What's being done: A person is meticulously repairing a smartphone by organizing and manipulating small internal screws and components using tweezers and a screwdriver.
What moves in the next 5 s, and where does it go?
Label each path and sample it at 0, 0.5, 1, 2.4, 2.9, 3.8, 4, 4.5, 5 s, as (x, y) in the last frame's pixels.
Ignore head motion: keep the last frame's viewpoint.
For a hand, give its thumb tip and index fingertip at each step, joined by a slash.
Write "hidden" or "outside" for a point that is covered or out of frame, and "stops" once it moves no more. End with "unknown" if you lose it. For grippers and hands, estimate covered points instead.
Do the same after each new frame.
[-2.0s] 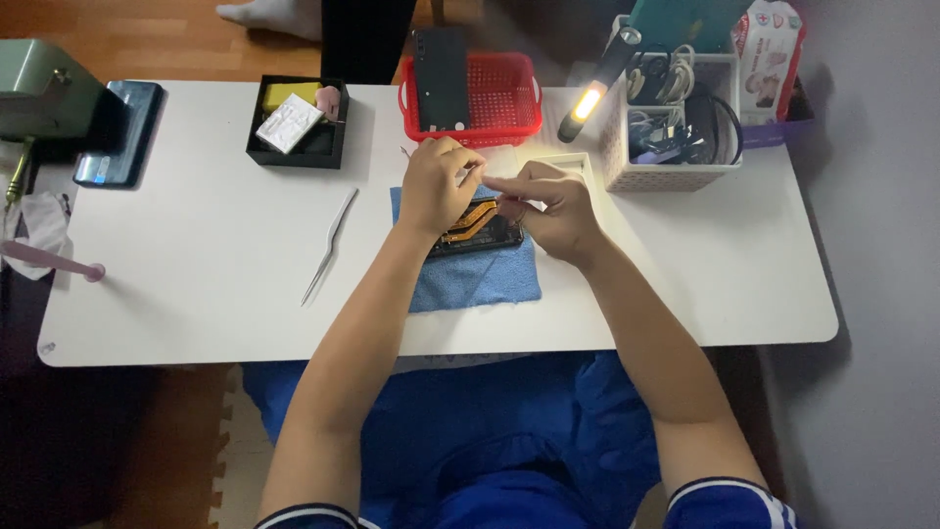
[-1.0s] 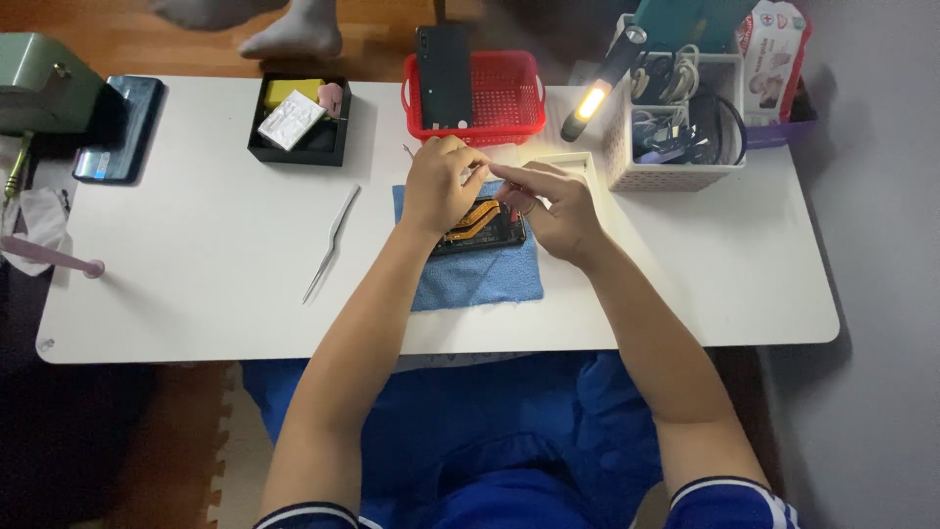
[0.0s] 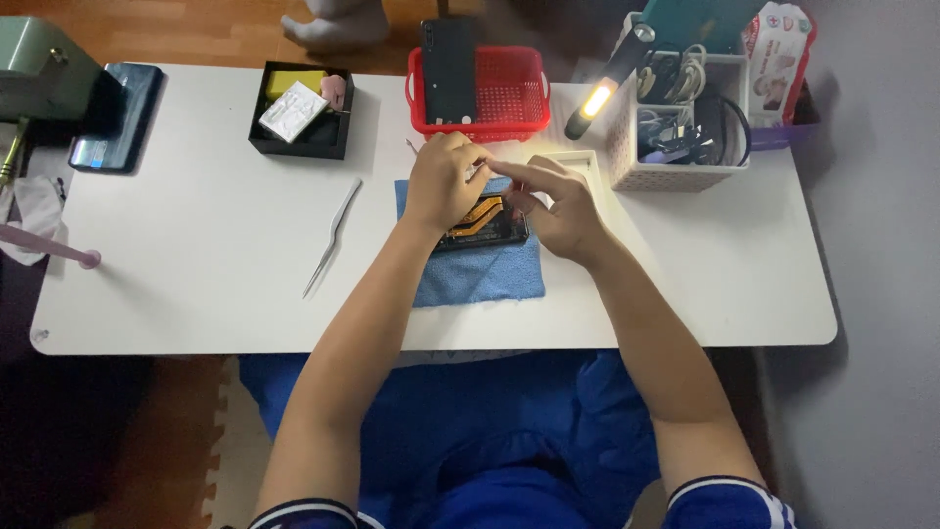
red precision screwdriver: (515, 207) (518, 199) (516, 195) (518, 209) (517, 209) (517, 206) (518, 206) (522, 202) (536, 193)
left hand: (487, 165)/(490, 163) (488, 166)/(490, 164) (483, 169)/(489, 164) (489, 167)/(491, 166) (491, 167)/(492, 167) (492, 166)/(492, 167) (492, 166)/(491, 166) (493, 168)/(493, 166) (512, 244)/(512, 238)
right hand: (508, 191)/(496, 166) (501, 199)/(495, 174) (500, 203)/(493, 172) (507, 192)/(497, 165) (508, 191)/(504, 165) (514, 182)/(503, 159) (502, 189)/(502, 164) (514, 177)/(516, 153) (532, 160)/(542, 139)

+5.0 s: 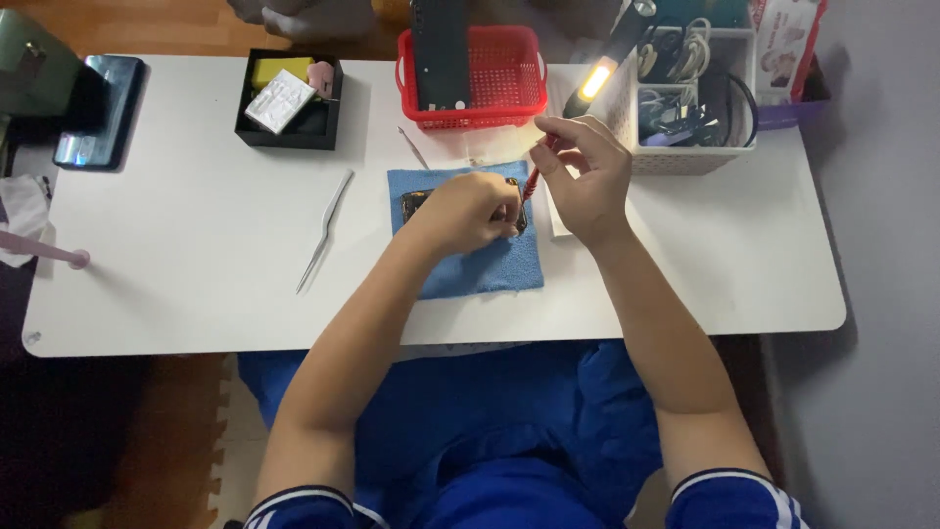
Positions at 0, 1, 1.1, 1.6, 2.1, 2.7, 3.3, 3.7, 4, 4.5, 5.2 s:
left hand: (511, 232)/(511, 226) (521, 210)/(499, 207) (514, 206)/(499, 206) (511, 201)/(508, 208) (514, 200)/(513, 209) (514, 201)/(509, 207) (512, 202)/(508, 205) (510, 199)/(505, 205) (510, 199)/(503, 207) (509, 201)/(502, 202) (516, 201)/(511, 191)

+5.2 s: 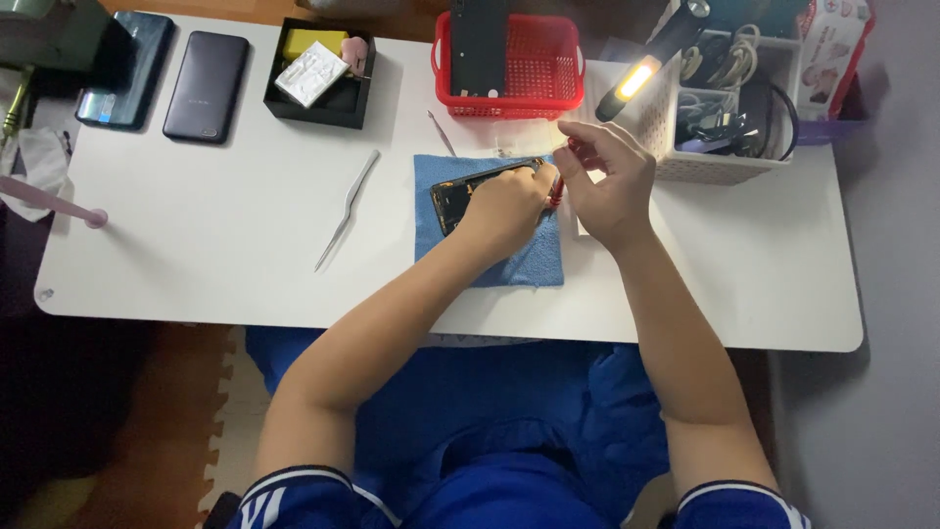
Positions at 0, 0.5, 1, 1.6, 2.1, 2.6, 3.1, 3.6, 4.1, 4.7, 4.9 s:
red precision screwdriver: (558, 188) (556, 191) (553, 190) (559, 173) (560, 173) (560, 174) (553, 176) (553, 176) (550, 168) (549, 174) (548, 166)
left hand: (542, 199)/(538, 187) (545, 201)/(549, 189) (542, 203)/(547, 198) (538, 197)/(553, 184) (539, 198)/(554, 181) (540, 197)/(551, 181) (542, 199)/(554, 190) (542, 200)/(552, 187) (540, 196)/(519, 209) (539, 199)/(541, 196) (538, 199)/(537, 195)
right hand: (554, 145)/(561, 126) (548, 148)/(558, 129) (543, 155)/(553, 139) (547, 155)/(555, 125) (547, 154)/(554, 127) (548, 154)/(555, 127) (547, 160)/(544, 130) (557, 153)/(549, 119) (540, 165)/(539, 127) (551, 155)/(538, 131) (535, 162)/(532, 126)

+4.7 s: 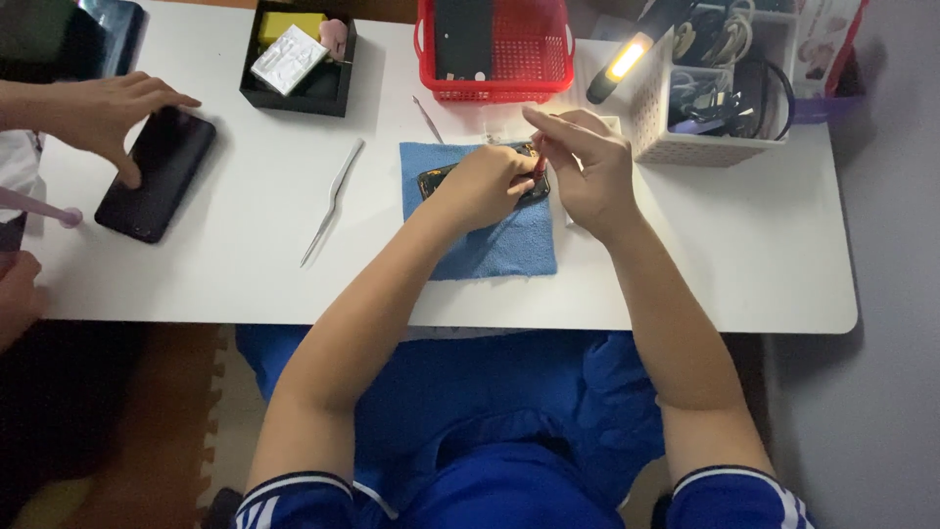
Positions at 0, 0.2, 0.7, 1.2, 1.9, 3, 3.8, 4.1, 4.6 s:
red precision screwdriver: (540, 159) (539, 150) (560, 152) (559, 153) (565, 151) (558, 161) stops
left hand: (531, 185)/(534, 182) (530, 185)/(529, 181) (541, 197)/(531, 191) (535, 192)/(523, 191) (500, 124)/(495, 128) (538, 169)/(517, 161) stops
right hand: (542, 139)/(527, 114) (526, 146)/(521, 109) (567, 121)/(573, 86) (567, 123)/(571, 87) (581, 116)/(588, 83) (558, 129)/(553, 98) (543, 134)/(554, 107) (543, 132)/(552, 109) (538, 143)/(549, 114)

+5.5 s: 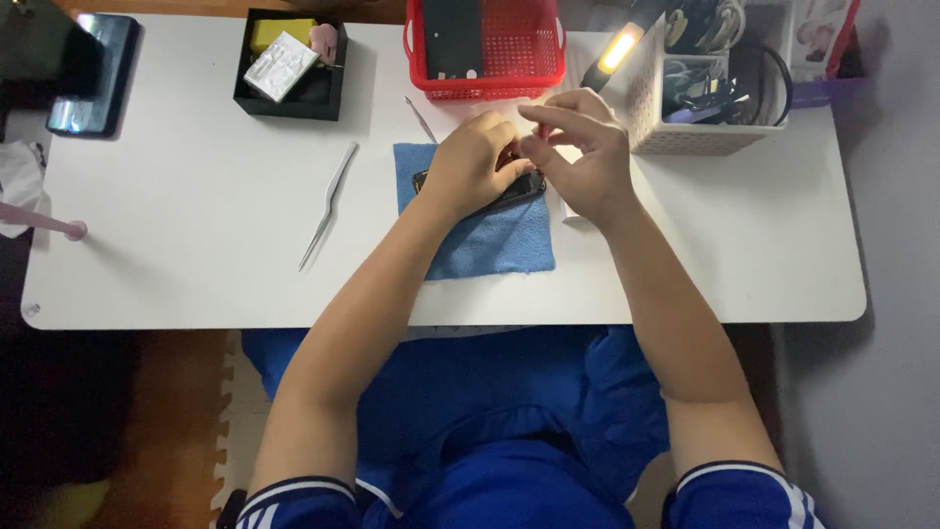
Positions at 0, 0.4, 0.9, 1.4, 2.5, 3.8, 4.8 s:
left hand: (530, 164)/(504, 158) (533, 166)/(511, 157) (533, 163)/(511, 156) (530, 156)/(524, 141) (520, 146)/(513, 127) stops
right hand: (523, 139)/(523, 112) (538, 123)/(531, 104) (527, 138)/(528, 110) (538, 128)/(533, 100) (536, 132)/(532, 106) (540, 127)/(522, 107) (522, 143)/(518, 108)

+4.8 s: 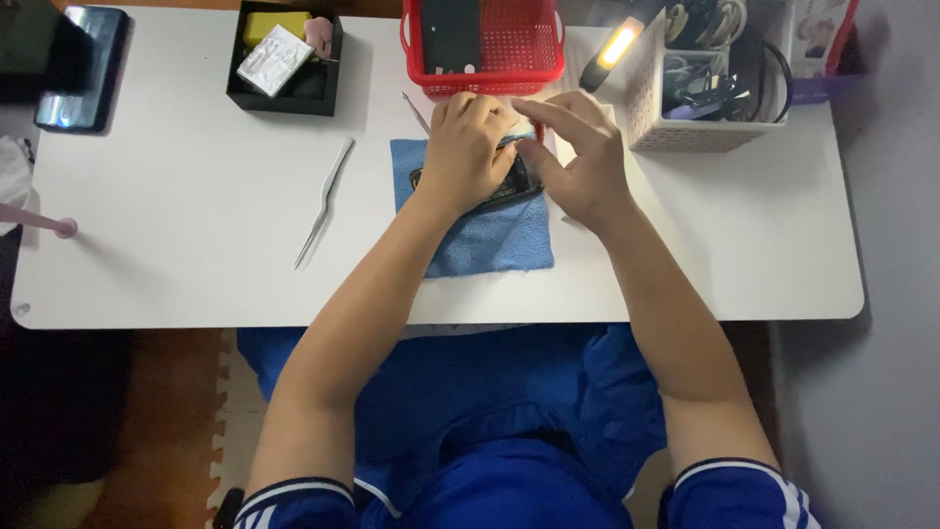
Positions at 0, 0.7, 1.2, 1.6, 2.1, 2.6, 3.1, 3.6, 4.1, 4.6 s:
red precision screwdriver: (539, 137) (548, 153) (545, 155) (546, 154) (547, 152) (545, 151) (558, 152) stops
left hand: (512, 143)/(510, 119) (519, 144)/(509, 122) (520, 143)/(511, 123) (519, 144)/(509, 125) (521, 145)/(510, 122) (522, 144)/(512, 120) (528, 145)/(523, 128) (547, 181)/(532, 176) (550, 179)/(534, 180) (547, 167)/(534, 172)
right hand: (519, 141)/(516, 105) (540, 126)/(536, 97) (535, 128)/(533, 102) (537, 125)/(534, 102) (555, 117)/(533, 101) (555, 119)/(530, 97) (563, 107)/(557, 86) stops

